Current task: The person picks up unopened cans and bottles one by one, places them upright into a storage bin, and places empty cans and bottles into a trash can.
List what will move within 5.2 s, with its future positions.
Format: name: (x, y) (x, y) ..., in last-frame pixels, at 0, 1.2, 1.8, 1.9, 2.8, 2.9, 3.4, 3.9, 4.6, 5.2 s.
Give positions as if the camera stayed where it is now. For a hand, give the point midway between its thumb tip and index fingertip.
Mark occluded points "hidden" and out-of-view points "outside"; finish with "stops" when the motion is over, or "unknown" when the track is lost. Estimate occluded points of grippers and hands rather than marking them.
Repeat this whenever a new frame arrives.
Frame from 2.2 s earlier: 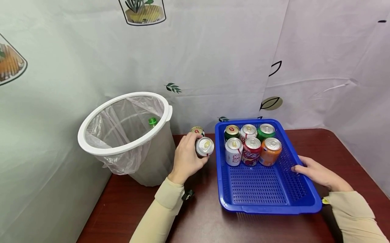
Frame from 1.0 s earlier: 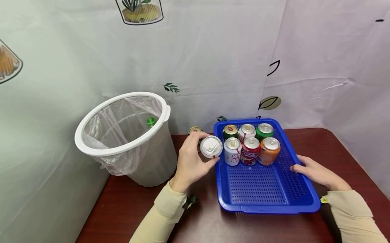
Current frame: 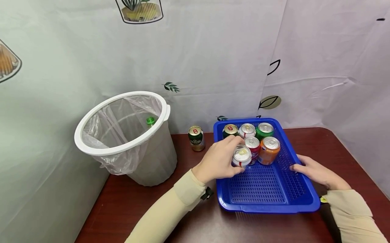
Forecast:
white and red soda can: (241, 157) (258, 168) (262, 168) (263, 168) (265, 167) (265, 167) (265, 166) (263, 166) stops
left hand: (243, 158) (265, 161) (269, 159) (269, 158) (267, 162) (267, 163) (265, 166) (259, 166) (241, 155) (215, 137)

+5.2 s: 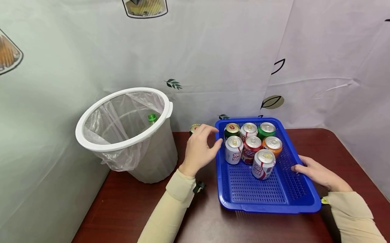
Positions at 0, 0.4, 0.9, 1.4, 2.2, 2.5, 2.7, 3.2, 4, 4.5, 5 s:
dark green can with gold top: (194, 130) (194, 130) (194, 130) (194, 130) (197, 135) (197, 135) (197, 135) (197, 135) (197, 135) (198, 130) (203, 127)
left hand: (217, 136) (206, 130) (197, 125) (194, 128) (194, 131) (194, 131) unknown

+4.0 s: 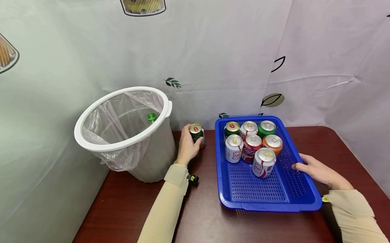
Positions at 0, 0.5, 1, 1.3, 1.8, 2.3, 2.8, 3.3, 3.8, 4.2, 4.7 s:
dark green can with gold top: (197, 134) (197, 130) (203, 127) (208, 127) (224, 133) (237, 143) (246, 152) (249, 160) (247, 163) stops
left hand: (194, 131) (195, 127) (200, 124) (206, 124) (224, 131) (237, 140) (245, 150) (248, 158) stops

